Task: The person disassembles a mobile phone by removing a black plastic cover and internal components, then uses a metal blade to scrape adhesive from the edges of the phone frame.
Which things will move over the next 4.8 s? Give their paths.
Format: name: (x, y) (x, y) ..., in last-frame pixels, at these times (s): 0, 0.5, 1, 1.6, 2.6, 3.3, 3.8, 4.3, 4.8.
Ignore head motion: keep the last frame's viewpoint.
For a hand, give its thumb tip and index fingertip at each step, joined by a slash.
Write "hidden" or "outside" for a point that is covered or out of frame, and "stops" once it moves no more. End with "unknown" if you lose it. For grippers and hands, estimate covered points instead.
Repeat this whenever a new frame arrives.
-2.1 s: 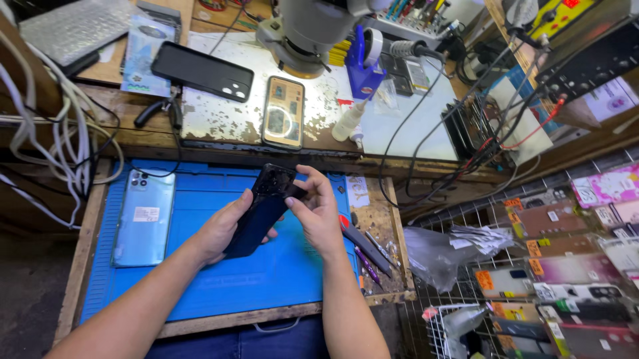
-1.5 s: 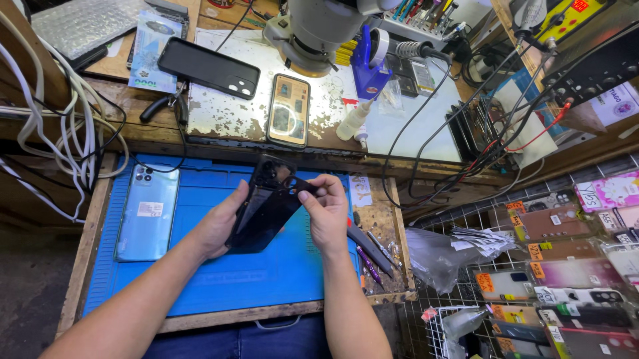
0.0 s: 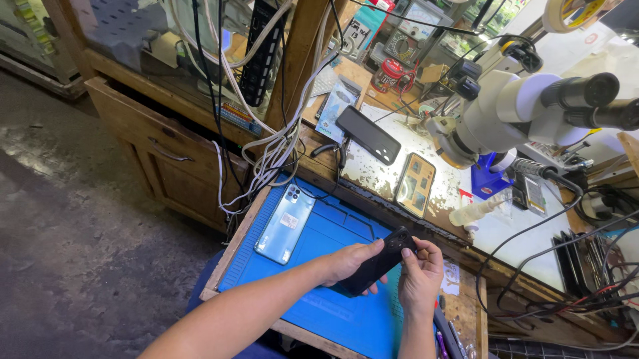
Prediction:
black smartphone body: (375, 262) (376, 261) (370, 259) (361, 264) (357, 264) (360, 265) (360, 263) (357, 260) (352, 260)
black plastic phone back cover: (377, 263) (375, 263) (372, 261) (382, 259) (390, 260) (396, 260) (393, 259) (391, 258) (387, 259)
left hand: (380, 238)/(387, 271) (384, 236)/(391, 266) (375, 233)/(388, 259) (362, 240)/(376, 277) (351, 237)/(376, 266) (350, 239)/(377, 259) (355, 240)/(369, 259) (359, 246)/(373, 249) (350, 240)/(367, 254)
right hand: (407, 251)/(419, 241) (408, 245)/(415, 230) (403, 245)/(409, 229) (400, 247)/(397, 237) (399, 247)/(393, 235) (389, 249)/(396, 235) (389, 248)/(397, 237) (382, 250)/(396, 235) (384, 251)/(397, 239)

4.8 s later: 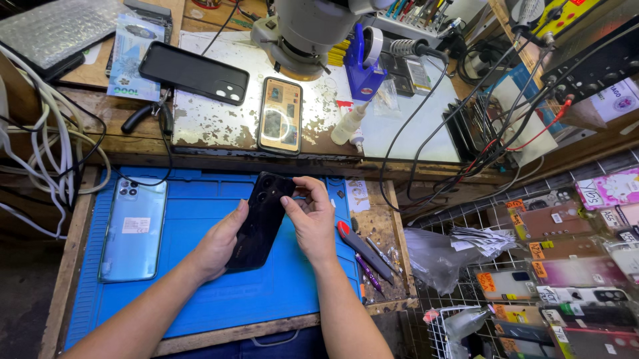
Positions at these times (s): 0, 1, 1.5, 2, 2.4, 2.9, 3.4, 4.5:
black smartphone body: (257, 221) (255, 222) (244, 202) (254, 220) (250, 255) (250, 263) (250, 262) (248, 267)
black plastic phone back cover: (259, 222) (257, 223) (328, 211) (374, 225) (376, 234) stops
left hand: (243, 203)/(273, 207) (253, 205)/(278, 196) (232, 191)/(256, 190) (257, 219)/(265, 209) (257, 254)/(262, 247) (259, 261)/(259, 247) (254, 258)/(263, 235) (251, 265)/(265, 234)
right hand: (284, 199)/(292, 180) (287, 200)/(298, 183) (359, 181)/(367, 174) (402, 204)/(403, 199) (339, 229)/(339, 218) (293, 251)/(293, 247) (298, 250)/(303, 247) (294, 258)/(299, 258)

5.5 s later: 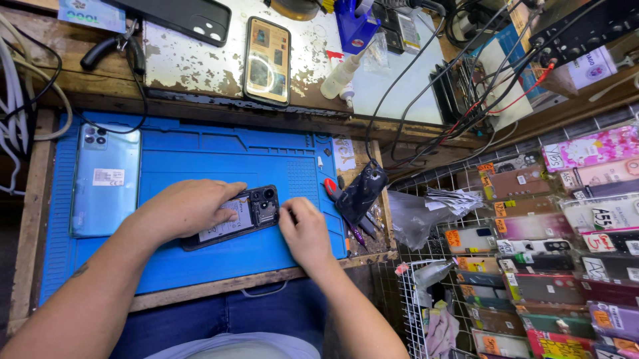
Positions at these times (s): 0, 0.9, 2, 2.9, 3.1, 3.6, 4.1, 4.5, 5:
black smartphone body: (231, 217) (238, 213) (243, 212) stops
left hand: (234, 217)/(242, 188) (241, 217)/(245, 193) (243, 217)/(253, 190) (242, 219)/(254, 189) (241, 220)/(253, 192) stops
right hand: (284, 209)/(286, 207) (282, 210)/(281, 202) (285, 204)/(290, 204) (304, 212)/(305, 218) (296, 211)/(302, 218) (285, 212)/(289, 215) (290, 210)/(290, 214) (290, 215)/(293, 213) (289, 213)/(296, 218)

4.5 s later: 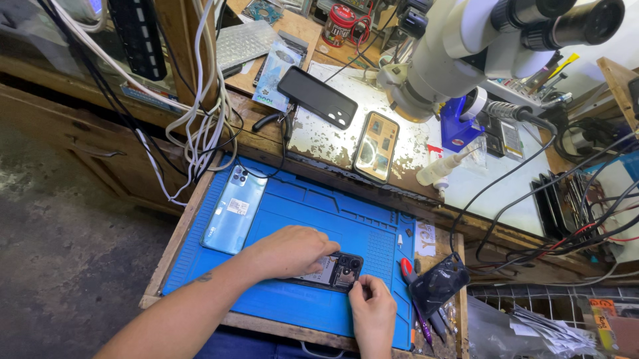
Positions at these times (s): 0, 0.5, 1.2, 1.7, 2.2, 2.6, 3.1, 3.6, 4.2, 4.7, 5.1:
left hand: (317, 272)/(328, 255) (318, 271)/(329, 254) (316, 272)/(329, 250) (315, 272)/(331, 249) (314, 272)/(330, 251) (316, 270)/(331, 250) (186, 47)/outside (338, 300)/(350, 268) (339, 300)/(347, 280) (338, 304)/(333, 299) (342, 305)/(334, 301)

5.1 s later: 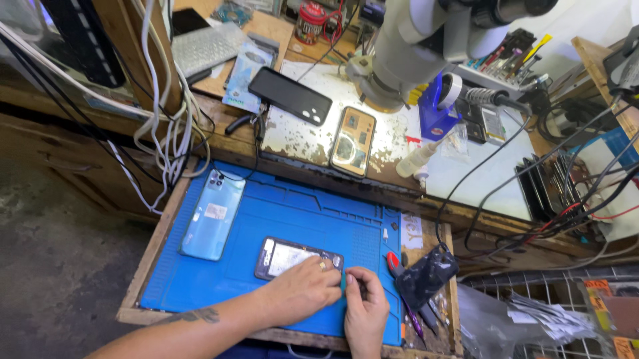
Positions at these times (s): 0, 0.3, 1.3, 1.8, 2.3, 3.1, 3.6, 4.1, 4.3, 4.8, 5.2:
left hand: (331, 304)/(323, 300) (332, 300)/(325, 297) (332, 299)/(326, 296) (333, 296)/(331, 291) (326, 291)/(323, 285) (273, 256)/(270, 246) (269, 259)/(269, 239) (277, 287)/(281, 231) (269, 289)/(279, 238) (270, 285)/(281, 248) (302, 316)/(302, 312)
right hand: (350, 279)/(350, 273) (351, 279)/(353, 272) (353, 280)/(355, 273) (352, 275)/(354, 269) (362, 284)/(366, 280) (332, 294)/(334, 284) (329, 290)/(334, 291) (315, 305)/(318, 305) (338, 337)/(338, 341) (411, 330)/(419, 318) (409, 328)/(411, 318)

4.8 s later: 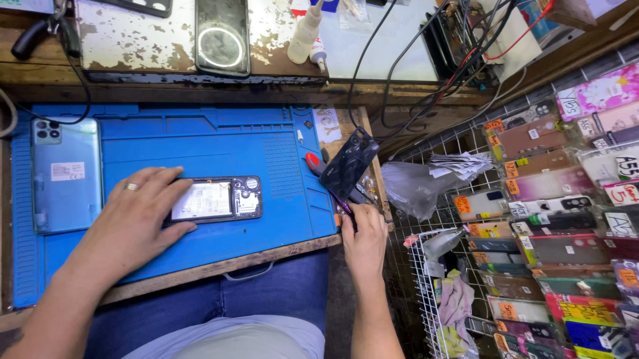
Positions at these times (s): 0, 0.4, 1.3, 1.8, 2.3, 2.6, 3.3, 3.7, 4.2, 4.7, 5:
black smartphone body: (210, 199) (209, 199) (209, 199) (216, 201) (220, 203) (221, 204) (221, 204) (220, 203) (221, 203) (223, 202) (228, 201)
purple-handled blade knife: (342, 204) (337, 205) (269, 211) (248, 281) (272, 225) (270, 226) (267, 216) (260, 201) (241, 163) (293, 182) (307, 213)
left hand: (193, 227)/(189, 186) (240, 243)/(238, 239) (177, 245)/(147, 219) (226, 214)/(189, 159) (228, 219)/(196, 161) (229, 219)/(196, 162) (231, 222)/(198, 163) (210, 205)/(175, 153) (204, 210)/(172, 165) (217, 229)/(201, 178) (215, 233)/(251, 179)
right hand: (348, 217)/(354, 204) (346, 216)/(346, 206) (265, 204)/(265, 188) (238, 268)/(237, 245) (263, 222)/(258, 207) (263, 223)/(258, 208) (255, 211)/(257, 203) (248, 195)/(249, 184) (225, 165)/(223, 158) (280, 180)/(276, 167) (294, 208)/(291, 197)

